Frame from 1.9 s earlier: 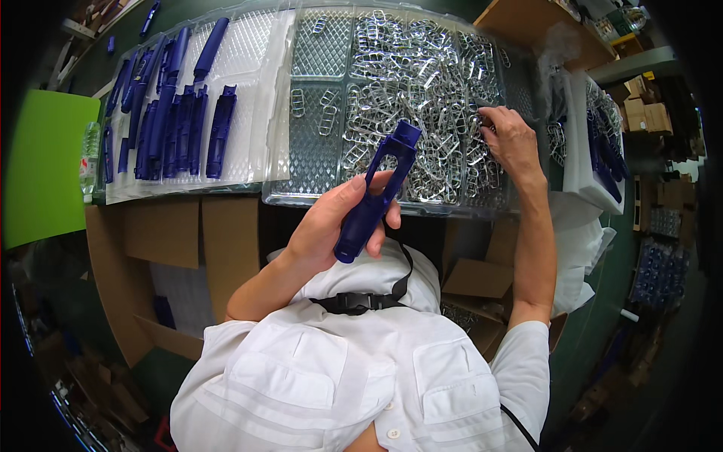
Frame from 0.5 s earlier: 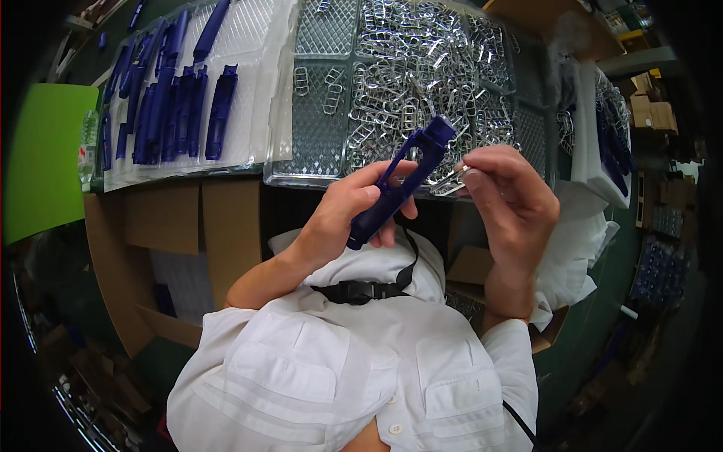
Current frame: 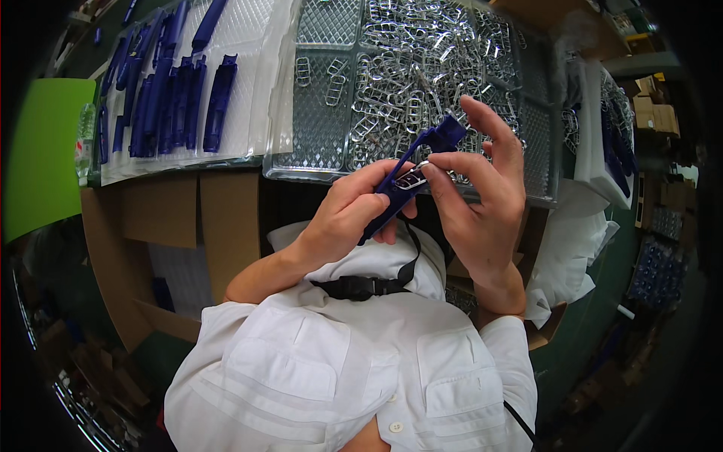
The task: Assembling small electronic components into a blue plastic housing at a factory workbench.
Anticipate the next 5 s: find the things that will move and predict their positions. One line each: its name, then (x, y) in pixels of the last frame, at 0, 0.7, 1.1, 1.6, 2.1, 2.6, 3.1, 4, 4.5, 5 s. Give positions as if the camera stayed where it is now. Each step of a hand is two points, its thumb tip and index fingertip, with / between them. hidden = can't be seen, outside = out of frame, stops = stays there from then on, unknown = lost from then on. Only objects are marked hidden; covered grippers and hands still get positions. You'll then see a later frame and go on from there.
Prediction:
blue plastic housing with window: (409, 179) (413, 174) (421, 177) (418, 171) (412, 198) (413, 191) (413, 183) (286, 9) outside hidden
chrome oval button frame: (411, 176) (409, 175) (412, 184) (418, 190) (425, 196) (433, 184) (432, 174) hidden hidden hidden
left hand: (382, 200)/(412, 169) (385, 199)/(411, 175) (397, 201)/(410, 188) (404, 180)/(406, 187) (401, 229)/(404, 175) (400, 225)/(399, 169) (400, 215)/(399, 158) (71, 153)/(62, 146) (218, 338)/(201, 340) (175, 310)/(167, 305)
right hand: (436, 169)/(443, 158) (434, 163)/(441, 160) (441, 161)/(455, 130) (422, 169)/(425, 148) (465, 210)/(452, 136) (472, 190)/(453, 123) (470, 179)/(452, 112) (502, 146)/(502, 127) (473, 109)/(471, 95) (481, 107)/(483, 88)

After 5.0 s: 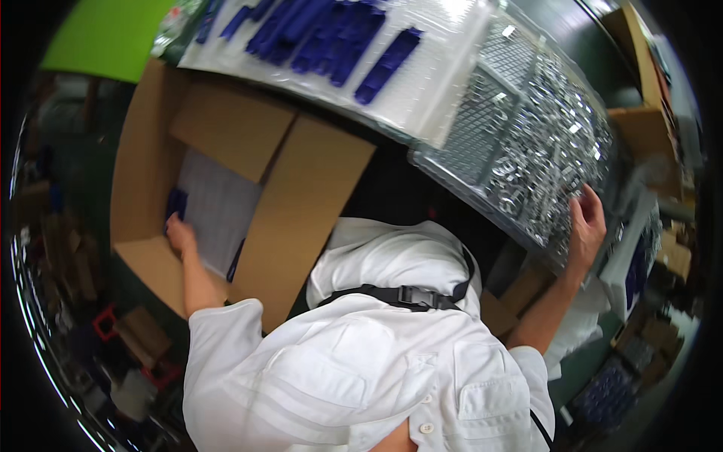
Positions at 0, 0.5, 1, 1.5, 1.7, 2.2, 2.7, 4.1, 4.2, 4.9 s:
blue plastic housing with window: (177, 206) (169, 194) (362, 174) (502, 217) (505, 217) (500, 224) (504, 223) (519, 247) (518, 245) outside
chrome oval button frame: hidden (568, 210) (563, 216) (585, 257) (574, 270) (536, 230) (516, 226) (550, 256) (551, 254) (571, 1)
left hand: (181, 221)/(175, 211) (174, 202)/(165, 204) (341, 157)/(383, 151) (501, 200)/(518, 211) (509, 203)/(519, 212) (496, 229)/(516, 220) (489, 237)/(516, 225) (505, 267)/(538, 232) (507, 265)/(539, 231) (559, 12)/outside
right hand: (576, 198)/(583, 185) (577, 213)/(575, 208) (568, 221)/(569, 217) (592, 260)/(600, 226) (576, 269)/(585, 243) (541, 236)/(554, 230) (533, 223)/(541, 225) (559, 253)/(567, 228) (560, 250)/(567, 225) (556, 257)/(563, 248)

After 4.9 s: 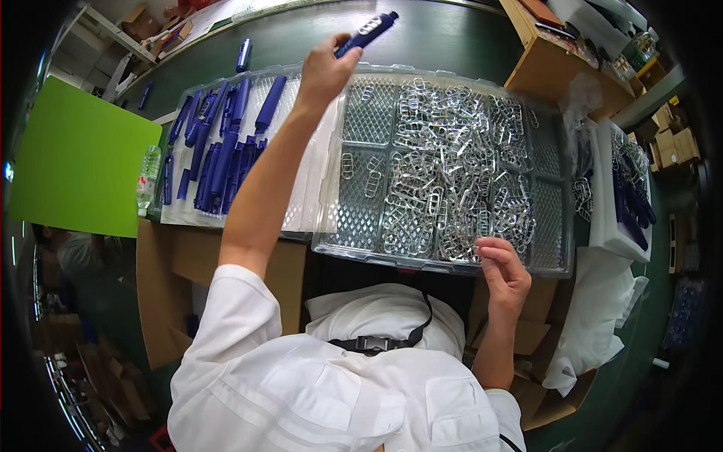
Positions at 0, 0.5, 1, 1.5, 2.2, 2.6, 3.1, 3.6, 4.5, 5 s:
blue plastic housing with window: (366, 34) (309, 47) stops
blue plastic housing with window: hidden hidden (192, 332) (197, 329) (210, 301) (362, 294) (432, 286) (421, 290) (437, 268) (437, 290)
chrome oval button frame: hidden hidden hidden hidden hidden (462, 244) (446, 286) (429, 284) (445, 284) (454, 284)
left hand: (362, 49)/(347, 37) (187, 240)/(177, 227) (210, 350)/(200, 350) (197, 335)/(189, 331) (212, 307)/(192, 302) (351, 285)/(377, 266) (423, 265)/(450, 262) (414, 274)/(437, 281) (423, 280)/(431, 280) (410, 311)/(418, 274)
right hand: (484, 260)/(482, 249) (488, 230)/(487, 219) (514, 199)/(512, 192) (529, 196)/(524, 184) (514, 200)/(513, 185) (482, 231)/(475, 224) (463, 281)/(469, 273) (446, 275)/(451, 273) (437, 268)/(447, 254) (459, 281)/(476, 259)

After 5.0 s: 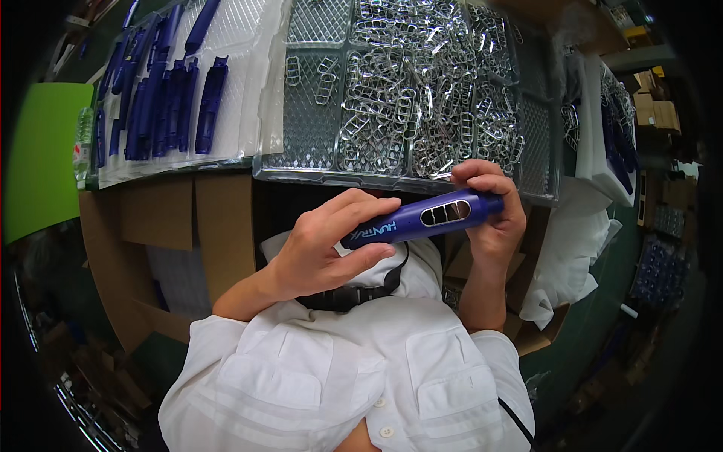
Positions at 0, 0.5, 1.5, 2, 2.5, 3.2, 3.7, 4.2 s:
blue plastic housing with window: (420, 219) (421, 215) outside outside outside outside outside hidden
solid blue plastic shell: (150, 307) (150, 307) (150, 307) (150, 307) (150, 307) (157, 295) (156, 288) (168, 263)
left hand: (390, 249)/(398, 200) (386, 245)/(392, 195) outside (158, 248)/(150, 241) (184, 335)/(176, 335) (170, 296)/(159, 295) (165, 290)/(160, 281) (175, 267)/(163, 265)
right hand: (450, 208)/(472, 181) (452, 201)/(472, 175) (495, 184)/(502, 164) (460, 142)/(460, 124) (475, 116)/(472, 93) (501, 110)/(498, 100) (504, 110)/(500, 99) (472, 137)/(469, 123)

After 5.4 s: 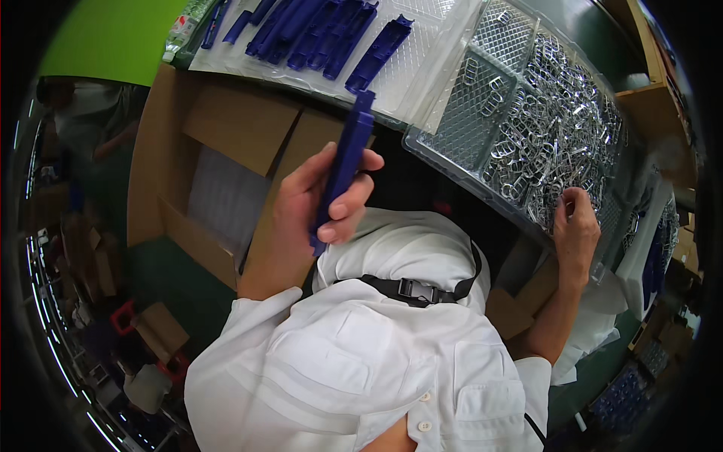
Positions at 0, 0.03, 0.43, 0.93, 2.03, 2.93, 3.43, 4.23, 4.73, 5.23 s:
solid blue plastic shell: (343, 172) (357, 172) (494, 197) (509, 207) (265, 17) hidden hidden hidden hidden hidden
blue plastic housing with window: (248, 253) (248, 253) (248, 253) (248, 253) (248, 253) (248, 253) (248, 246) (237, 246) (209, 225) (437, 195)
chrome oval button frame: hidden hidden (580, 218) (580, 233) (574, 228) (594, 208) (590, 213) (591, 207) (598, 212) (550, 239)
left hand: (312, 146)/(365, 154) (338, 143)/(394, 157) (476, 176)/(503, 199) (492, 185)/(512, 203) (260, 19)/(262, 3) (248, 263)/(239, 260) (251, 256)/(244, 250) (244, 255)/(234, 245) (218, 221)/(213, 213) (410, 176)/(450, 171)
right hand: (565, 198)/(568, 189) (566, 197)/(569, 186) (593, 221)/(595, 210) (589, 239)/(600, 233) (587, 232)/(589, 225) (609, 211)/(611, 202) (606, 216)/(605, 208) (608, 212)/(609, 202) (615, 217)/(616, 207) (563, 237)/(575, 225)

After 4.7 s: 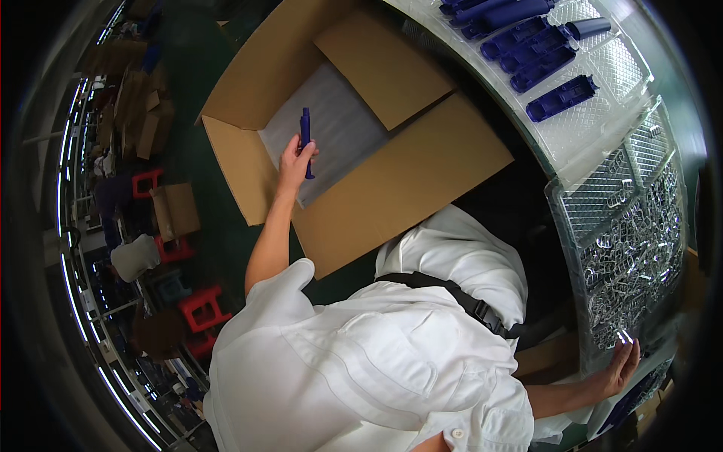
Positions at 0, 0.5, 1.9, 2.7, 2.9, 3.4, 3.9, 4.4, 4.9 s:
blue plastic housing with window: (306, 144) (557, 251) (572, 301) (580, 328) (579, 325) (587, 320) (695, 155) hidden (688, 238)
chrome oval button frame: (624, 337) (598, 338) hidden (586, 337) (586, 335) (597, 332) hidden hidden (693, 254)
left hand: (312, 143)/(309, 132) (556, 232)/(574, 243) (569, 304)/(566, 306) (550, 324)/(589, 310) (545, 319)/(585, 302) (549, 308)/(588, 290) unknown
right hand: (632, 349)/(636, 342) (607, 342)/(618, 338) (579, 303)/(592, 296) (584, 354)/(619, 320) (585, 351)/(617, 319) (596, 351)/(624, 316) (585, 358)/(605, 342) (579, 366)/(594, 357) (592, 365)/(606, 354)

